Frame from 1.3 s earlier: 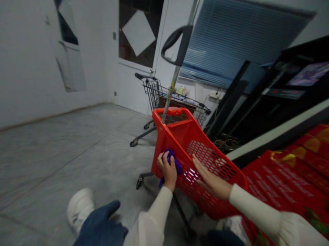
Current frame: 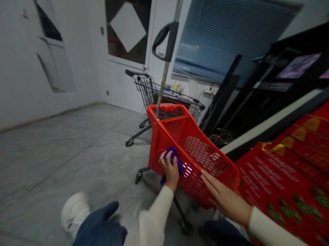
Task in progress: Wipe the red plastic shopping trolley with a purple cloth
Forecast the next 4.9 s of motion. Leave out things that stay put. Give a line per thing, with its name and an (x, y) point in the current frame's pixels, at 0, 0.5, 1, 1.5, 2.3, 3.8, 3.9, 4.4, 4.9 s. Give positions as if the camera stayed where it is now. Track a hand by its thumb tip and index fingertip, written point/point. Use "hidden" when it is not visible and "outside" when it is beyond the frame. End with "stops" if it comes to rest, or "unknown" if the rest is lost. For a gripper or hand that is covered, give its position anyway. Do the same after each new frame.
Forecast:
red plastic shopping trolley: (189, 154) (189, 152) (190, 151) (190, 151) (189, 152) (186, 163) (186, 163) (187, 164) (186, 166)
purple cloth: (173, 161) (193, 180) (203, 196) (200, 192) (182, 163) (164, 160) (141, 150) (146, 150) (158, 161)
left hand: (177, 161)/(174, 155) (192, 182)/(193, 175) (202, 191)/(206, 186) (203, 195)/(209, 191) (190, 163)/(195, 158) (181, 158)/(175, 153) (175, 150)/(169, 146) (177, 151)/(171, 149) (180, 154)/(172, 151)
right hand: (208, 192)/(200, 175) (215, 190)/(204, 176) (221, 196)/(219, 180) (224, 195)/(217, 180) (219, 190)/(210, 181) (195, 183)/(192, 169) (195, 184)/(193, 170) (194, 186)/(192, 168) (193, 186)/(191, 170)

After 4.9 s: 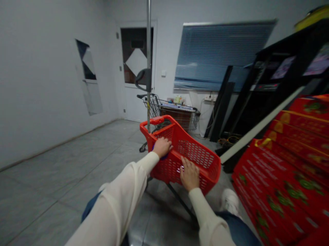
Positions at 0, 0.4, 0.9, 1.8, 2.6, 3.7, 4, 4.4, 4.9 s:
red plastic shopping trolley: (178, 154) (178, 152) (178, 154) (177, 154) (175, 151) (171, 151) (170, 150) stops
purple cloth: (159, 151) (159, 153) (161, 153) (160, 152) (175, 166) (166, 161) (167, 166) stops
left hand: (172, 146)/(168, 145) (176, 149)/(173, 149) (176, 148)/(173, 148) (175, 148)/(172, 148) (182, 155)/(178, 155) (173, 151)/(170, 151) (176, 155)/(173, 155) stops
right hand: (182, 167)/(182, 157) (181, 159)/(181, 157) (180, 161)/(180, 154) (188, 168)/(188, 161) (189, 172)/(190, 165) (183, 172)/(185, 165) (189, 174)/(185, 169) (187, 174)/(183, 169) (186, 173)/(184, 172)

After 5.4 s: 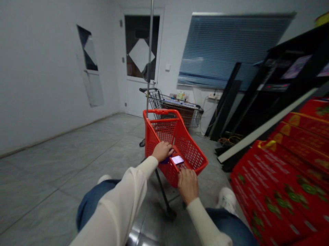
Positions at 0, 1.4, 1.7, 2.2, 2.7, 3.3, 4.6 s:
red plastic shopping trolley: (172, 146) (175, 148) (175, 146) (179, 146) stops
purple cloth: (164, 159) (152, 165) (153, 163) (164, 164) (152, 163) (154, 167) (156, 169)
left hand: (174, 150)/(170, 150) (172, 163)/(168, 162) (165, 156)/(163, 156) (173, 152)/(169, 151) (167, 156)/(166, 154) (173, 159)/(170, 158) (173, 157)/(170, 156)
right hand: (183, 172)/(181, 171) (184, 167)/(184, 167) (176, 166)/(178, 166) (179, 166)/(179, 167) (178, 165)/(178, 166) (183, 165)/(181, 165) (181, 164)/(181, 166)

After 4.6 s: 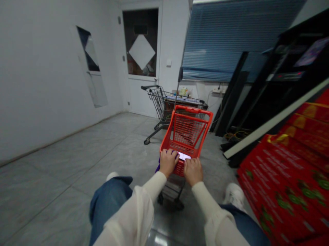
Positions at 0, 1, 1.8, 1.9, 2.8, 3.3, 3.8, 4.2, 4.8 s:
red plastic shopping trolley: (185, 142) (185, 141) (186, 141) (187, 142) (188, 141) (190, 141) (191, 140) (191, 141) (196, 146)
purple cloth: (160, 165) (165, 160) (167, 161) (163, 159) (172, 166) (174, 167) (159, 155) (166, 160) (158, 156)
left hand: (176, 154)/(174, 153) (171, 150)/(169, 149) (173, 151)/(171, 150) (167, 147)/(166, 146) (175, 153)/(173, 152) (177, 155)/(174, 153) (165, 145)/(163, 144) (170, 150)/(168, 149) (162, 146)/(160, 145)
right hand: (185, 161)/(185, 162) (184, 159)/(181, 155) (188, 161)/(184, 156) (186, 161)/(183, 156) (184, 155)/(183, 150) (184, 155)/(183, 151) (183, 149)/(182, 146) (184, 149)/(184, 147) (179, 150)/(178, 147)

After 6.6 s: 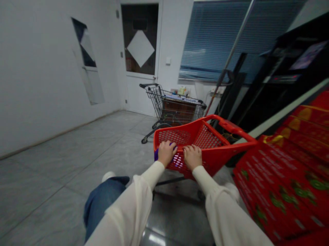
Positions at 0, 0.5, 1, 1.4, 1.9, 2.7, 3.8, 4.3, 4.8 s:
red plastic shopping trolley: (199, 148) (197, 149) (192, 151) (191, 151) (190, 153) (187, 152) (183, 150) (183, 150) (181, 148)
purple cloth: (158, 154) (166, 154) (162, 153) (162, 150) (165, 152) (159, 151) (173, 151) (178, 151) (173, 150)
left hand: (175, 148)/(174, 147) (172, 146)/(171, 145) (173, 144)/(171, 143) (168, 143)/(166, 142) (171, 144)/(169, 143) (173, 143)/(170, 142) (177, 143)/(175, 142) (180, 143)/(178, 143) (177, 141)/(176, 140)
right hand: (185, 150)/(184, 148) (181, 149)/(181, 145) (186, 148)/(184, 150) (185, 148)/(183, 150) (189, 149)/(187, 147) (199, 149)/(198, 151) (190, 147)/(189, 148) (191, 147)/(189, 148) (198, 146)/(197, 144)

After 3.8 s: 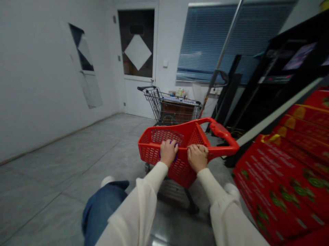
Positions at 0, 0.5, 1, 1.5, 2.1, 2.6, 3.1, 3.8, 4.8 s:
red plastic shopping trolley: (182, 152) (182, 151) (179, 150) (179, 150) (180, 150) (179, 150) (180, 150) (180, 150) (185, 145)
purple cloth: (172, 153) (177, 153) (172, 152) (173, 152) (180, 152) (181, 152) (184, 153) (188, 154) (183, 151)
left hand: (176, 145)/(174, 144) (179, 145)/(177, 145) (176, 143)/(175, 142) (176, 143)/(175, 142) (184, 143)/(183, 142) (184, 142)/(183, 141) (187, 142)/(186, 141) (192, 144)/(192, 143) (188, 139)/(189, 139)
right hand: (189, 148)/(188, 149) (189, 148)/(188, 149) (196, 148)/(195, 145) (190, 148)/(190, 146) (205, 147)/(205, 146) (196, 147)/(197, 146) (194, 149)/(194, 144) (205, 149)/(205, 150) (204, 148)/(201, 142)

